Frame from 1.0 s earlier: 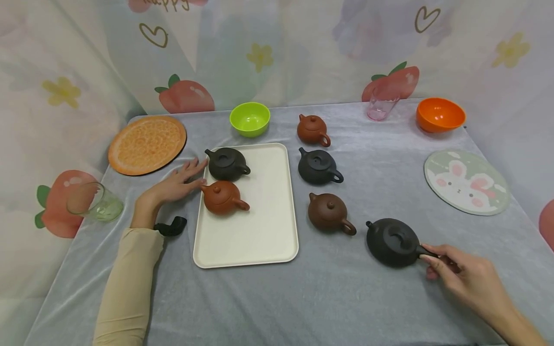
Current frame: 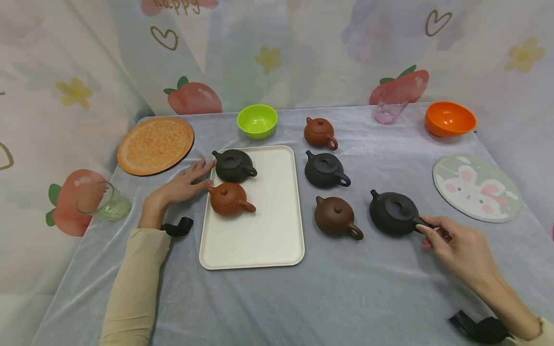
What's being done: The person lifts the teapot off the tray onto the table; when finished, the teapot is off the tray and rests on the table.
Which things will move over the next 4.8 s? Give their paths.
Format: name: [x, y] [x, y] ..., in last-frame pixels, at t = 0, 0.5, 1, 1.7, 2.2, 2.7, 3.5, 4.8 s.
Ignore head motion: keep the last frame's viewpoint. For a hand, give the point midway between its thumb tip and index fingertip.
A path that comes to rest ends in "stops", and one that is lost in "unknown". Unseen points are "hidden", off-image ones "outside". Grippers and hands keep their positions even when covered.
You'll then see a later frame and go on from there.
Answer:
black clay teapot: [395, 213] [389, 195] [382, 180] [374, 160] [370, 148] [366, 139] [361, 134] [361, 133]
right hand: [423, 227] [416, 207] [408, 188] [397, 168] [390, 155] [386, 144] [380, 139] [382, 139]

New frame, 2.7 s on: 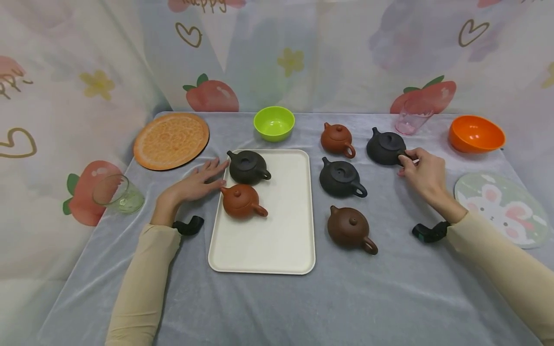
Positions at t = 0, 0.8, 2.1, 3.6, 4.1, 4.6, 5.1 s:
right hand: [407, 155] [401, 149] [403, 149] [394, 197] [376, 221] [349, 238] [315, 234]

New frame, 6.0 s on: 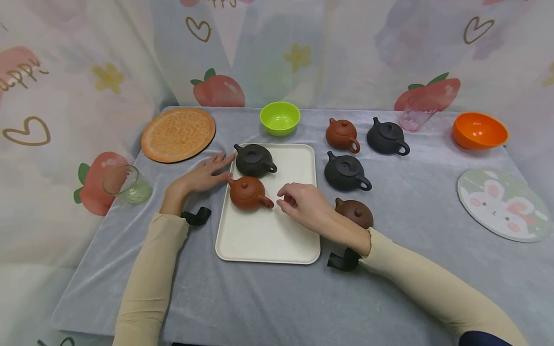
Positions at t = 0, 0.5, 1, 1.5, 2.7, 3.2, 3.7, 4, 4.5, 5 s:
round red-brown clay teapot: [248, 193] [248, 193] [249, 193] [252, 195] [261, 198] [270, 208] [282, 220] [290, 230] [303, 242] [317, 251]
right hand: [280, 201] [266, 201] [266, 199] [270, 203] [280, 208] [290, 219] [306, 236] [315, 245] [327, 257] [340, 267]

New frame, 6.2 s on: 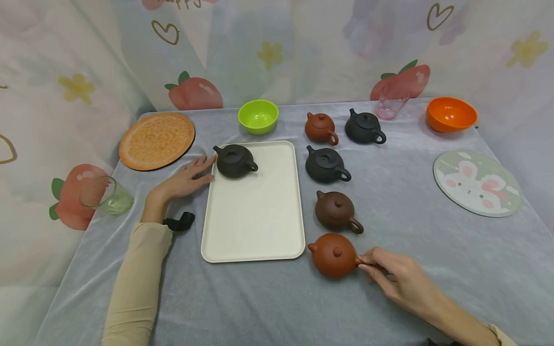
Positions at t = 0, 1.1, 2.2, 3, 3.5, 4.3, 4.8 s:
round red-brown clay teapot: [334, 256] [370, 259] [390, 237] [385, 201] [383, 185] [378, 166] [374, 158]
right hand: [361, 271] [398, 276] [423, 255] [413, 217] [407, 200] [400, 178] [396, 169]

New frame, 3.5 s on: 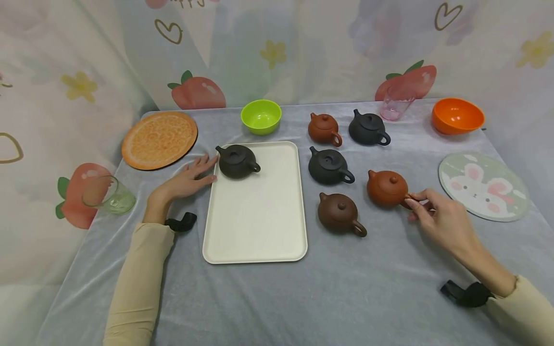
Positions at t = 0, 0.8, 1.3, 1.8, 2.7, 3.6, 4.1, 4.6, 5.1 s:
round red-brown clay teapot: [387, 188] [382, 169] [378, 160] [377, 158] stops
right hand: [412, 203] [405, 180] [401, 171] [399, 168] [397, 167] [405, 175] [392, 199] [381, 222] [357, 241]

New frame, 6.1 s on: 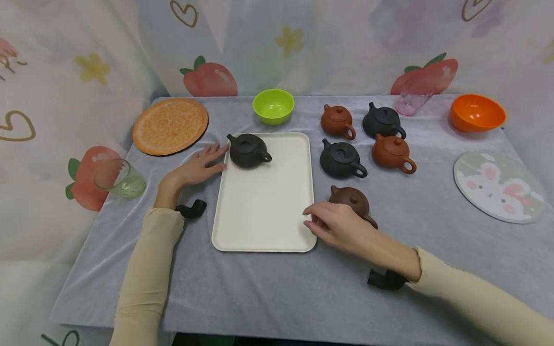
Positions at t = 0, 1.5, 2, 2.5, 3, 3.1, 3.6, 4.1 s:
right hand: [307, 222] [267, 161] [261, 155] [262, 154] stops

